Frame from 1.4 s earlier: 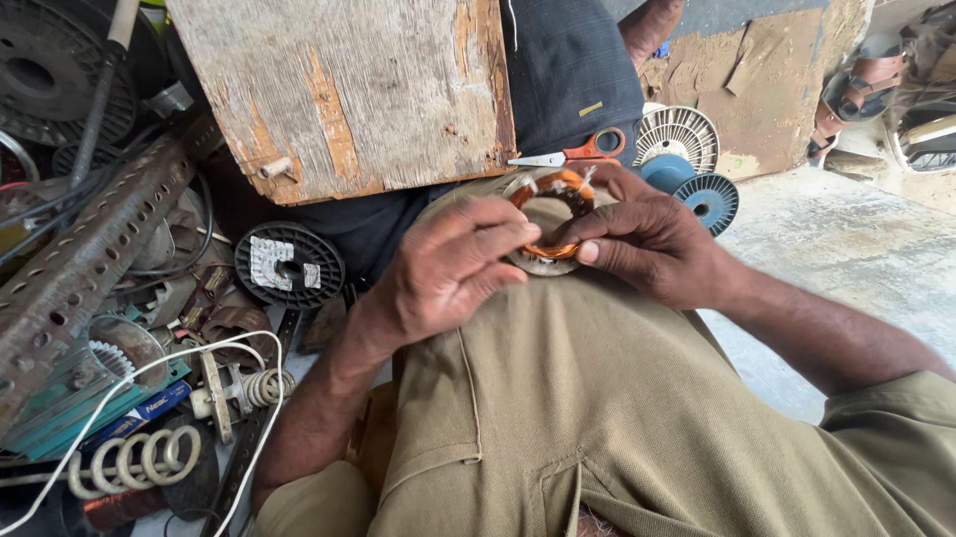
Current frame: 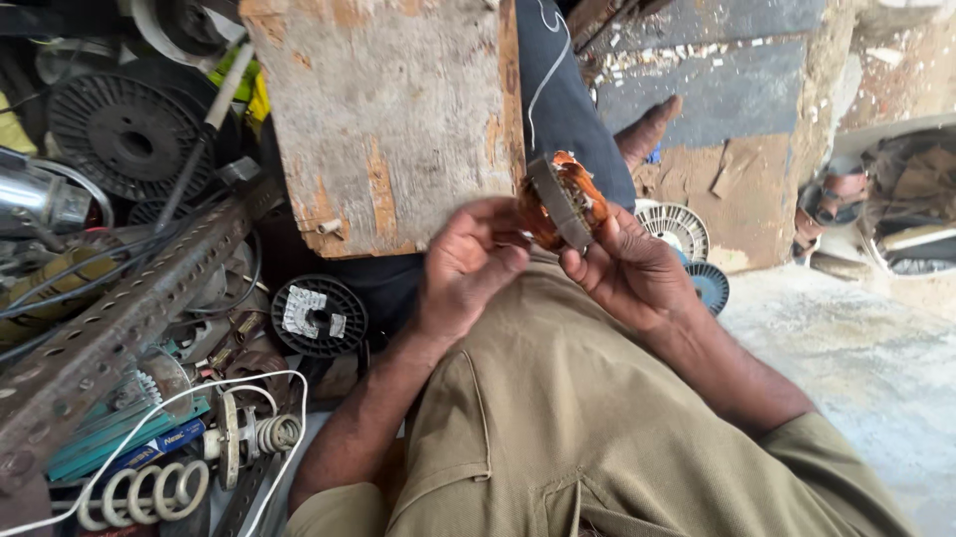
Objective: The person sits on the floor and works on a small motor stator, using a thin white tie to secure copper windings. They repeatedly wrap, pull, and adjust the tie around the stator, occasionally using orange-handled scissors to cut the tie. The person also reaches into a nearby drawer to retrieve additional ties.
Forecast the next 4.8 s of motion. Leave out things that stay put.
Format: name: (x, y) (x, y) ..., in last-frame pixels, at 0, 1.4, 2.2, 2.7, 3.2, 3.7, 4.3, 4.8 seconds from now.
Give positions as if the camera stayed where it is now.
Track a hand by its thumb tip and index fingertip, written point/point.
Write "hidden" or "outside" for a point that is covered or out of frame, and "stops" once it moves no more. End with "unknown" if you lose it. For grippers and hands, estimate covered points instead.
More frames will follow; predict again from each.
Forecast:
copper-wound motor stator: (563, 203) (561, 257) (548, 267) (577, 115) (576, 118) (583, 115) (586, 118) (583, 110)
left hand: (523, 256)/(522, 213) (537, 276)/(536, 272) (536, 275)/(527, 265) (562, 143)/(561, 135) (559, 154)/(556, 136) (549, 129)/(554, 121) (541, 190)/(537, 165) (589, 182)/(588, 149)
right hand: (616, 224)/(581, 202) (599, 260)/(583, 232) (570, 282)/(561, 257) (599, 157)/(580, 133) (592, 159)/(591, 144) (596, 155)/(594, 144) (597, 166)/(600, 140) (591, 179)/(587, 136)

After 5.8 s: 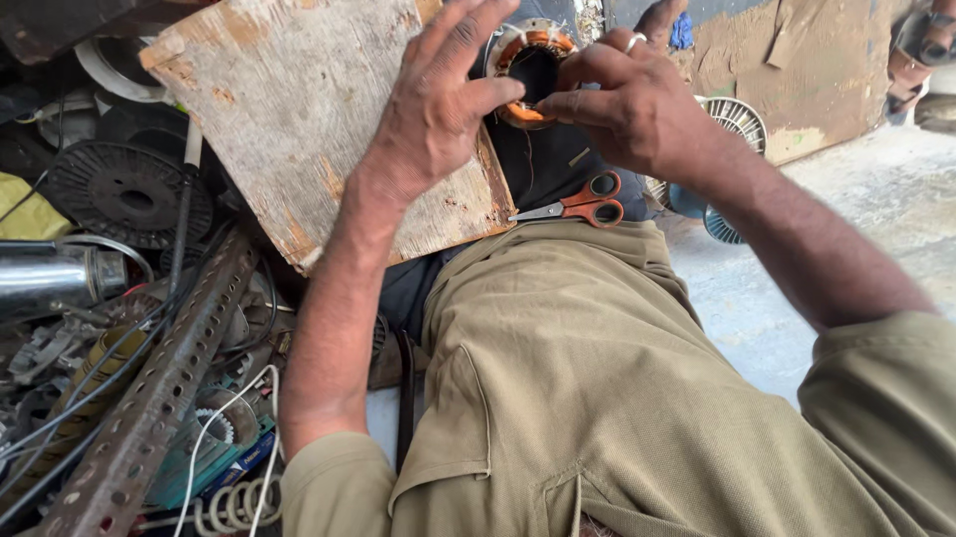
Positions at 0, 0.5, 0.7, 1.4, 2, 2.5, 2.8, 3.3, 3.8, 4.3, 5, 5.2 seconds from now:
copper-wound motor stator: (532, 72) (529, 75) (529, 71) (551, 111) (567, 120) (539, 118) (548, 121) (543, 104) (534, 108) (534, 108) (530, 109) (525, 108)
left hand: (484, 83)/(508, 98) (514, 123)/(519, 114) (517, 111)/(513, 113) (580, 156)/(517, 81) (519, 171)/(493, 140) (496, 134)/(486, 144) (518, 145)/(503, 92) (520, 147)/(487, 110) (509, 151)/(480, 119) (507, 144)/(479, 113) (507, 144)/(479, 114) (500, 141)/(476, 113)
right hand: (568, 113)/(545, 108) (577, 113)/(544, 113) (571, 113)/(543, 111) (598, 147)/(611, 45) (584, 164)/(619, 72) (568, 162)/(591, 80) (578, 162)/(602, 70) (580, 127)/(571, 151) (569, 117)/(566, 60) (566, 114)/(569, 50) (582, 110)/(579, 48) (575, 115)/(589, 44)

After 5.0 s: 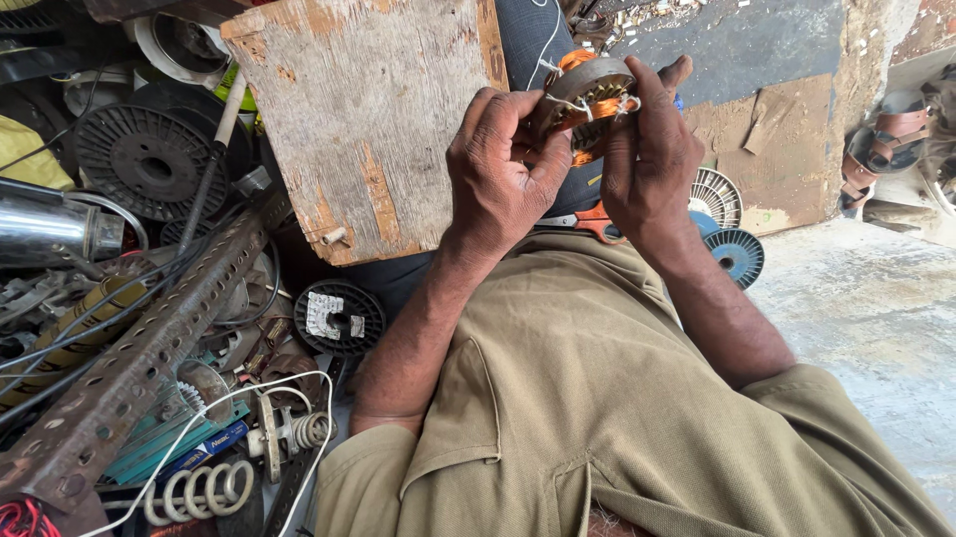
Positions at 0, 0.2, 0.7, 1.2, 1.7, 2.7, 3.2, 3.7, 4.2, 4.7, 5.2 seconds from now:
copper-wound motor stator: (589, 101) (584, 101) (600, 130) (605, 135) (559, 114) (564, 113) (564, 113) (554, 115) (560, 109) stops
left hand: (562, 130)/(544, 98) (555, 127)/(540, 98) (555, 197)/(552, 130) (580, 216)/(597, 166) (545, 155)/(553, 133) (550, 85)/(539, 88) (503, 5)/outside (539, 153)/(540, 124) (550, 134)/(547, 118) (542, 140)/(549, 126) (547, 146)/(550, 134)
right hand: (628, 115)/(637, 58) (622, 117)/(645, 56) (639, 147)/(623, 94) (644, 152)/(619, 117) (596, 115)/(580, 104) (613, 51)/(610, 57) unknown

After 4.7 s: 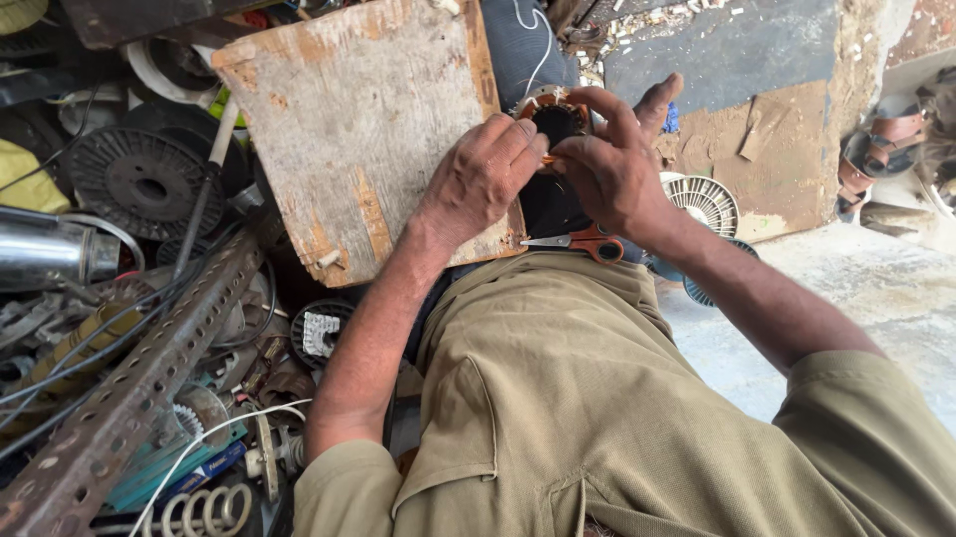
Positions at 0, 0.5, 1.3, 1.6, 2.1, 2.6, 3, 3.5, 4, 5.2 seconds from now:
thin white tie string: (545, 45) (545, 45) (545, 45) (535, 69) (668, 123) (615, 233) (624, 184) (574, 152) (561, 169) hidden
left hand: (530, 157)/(537, 144) (536, 163)/(538, 152) (414, 182)/(413, 177) (441, 195)/(436, 186) (600, 186)/(592, 146) (602, 243)/(599, 234) (565, 248)/(566, 238) (560, 214)/(559, 194) (552, 206)/(529, 175) (550, 207)/(530, 211)
right hand: (561, 160)/(562, 152) (561, 166)/(561, 154) (584, 75)/(575, 49) (552, 60)/(555, 52) (694, 101)/(701, 100) (645, 229)/(644, 214) (574, 253)/(568, 230) (595, 128)/(600, 129) (578, 163)/(572, 147) (570, 154)/(559, 143)

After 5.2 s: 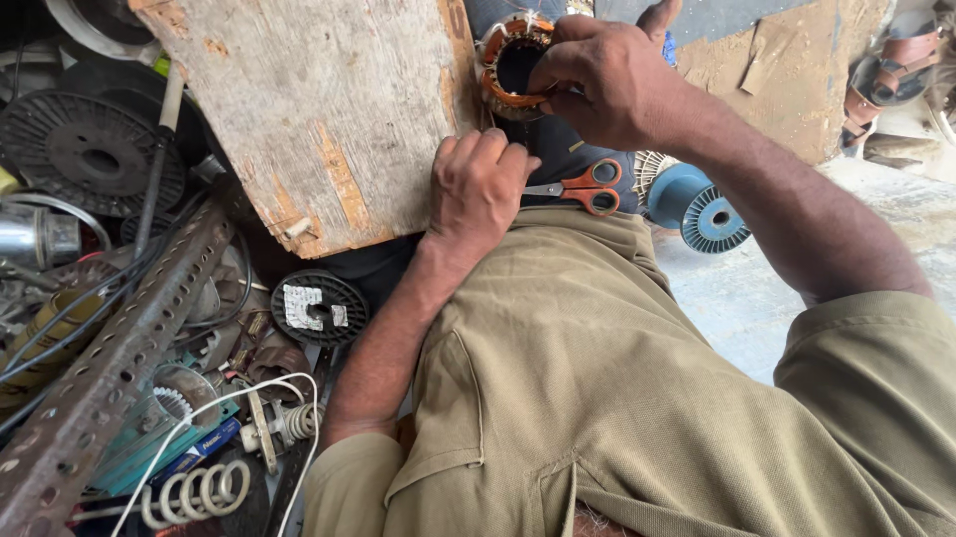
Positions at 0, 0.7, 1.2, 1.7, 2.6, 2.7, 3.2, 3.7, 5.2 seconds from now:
thin white tie string: hidden hidden hidden (537, 111) (537, 123) (538, 123) (568, 96) (542, 108) (539, 120)
left hand: (534, 163)/(512, 168) (514, 107)/(515, 79) (517, 109)/(514, 90) (539, 108)/(519, 113) (536, 134)/(529, 136) (533, 142)/(528, 142) (523, 139)/(517, 145) (528, 138)/(526, 142) (515, 134)/(516, 120)
right hand: (553, 100)/(539, 88) (553, 96)/(545, 89) (547, 108)/(538, 87) (537, 106)/(531, 89) (550, 114)/(540, 94) (559, 113)/(548, 90) (605, 73)/(610, 89) (546, 131)/(539, 110) (549, 107)/(542, 102)

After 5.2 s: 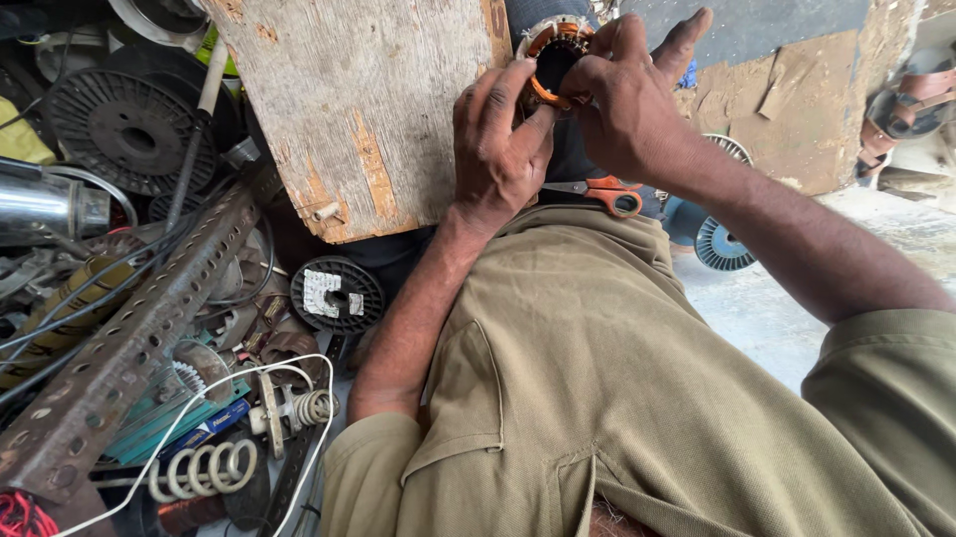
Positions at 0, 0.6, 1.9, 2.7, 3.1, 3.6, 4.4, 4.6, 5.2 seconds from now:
thin white tie string: (568, 115) (564, 117) (587, 93) (595, 108) (580, 105) stops
left hand: (544, 126)/(547, 112) (563, 122)/(549, 109) (559, 129)/(548, 135) (587, 96)/(581, 91) (576, 101)/(566, 106) (573, 101)/(568, 102) (566, 94)/(561, 92) (574, 104)/(567, 110) (573, 97)/(570, 94)
right hand: (578, 103)/(572, 98) (585, 114)/(572, 105) (608, 100)/(599, 76) (583, 113)/(584, 105) (587, 109)/(598, 104) (591, 112)/(591, 112) stops

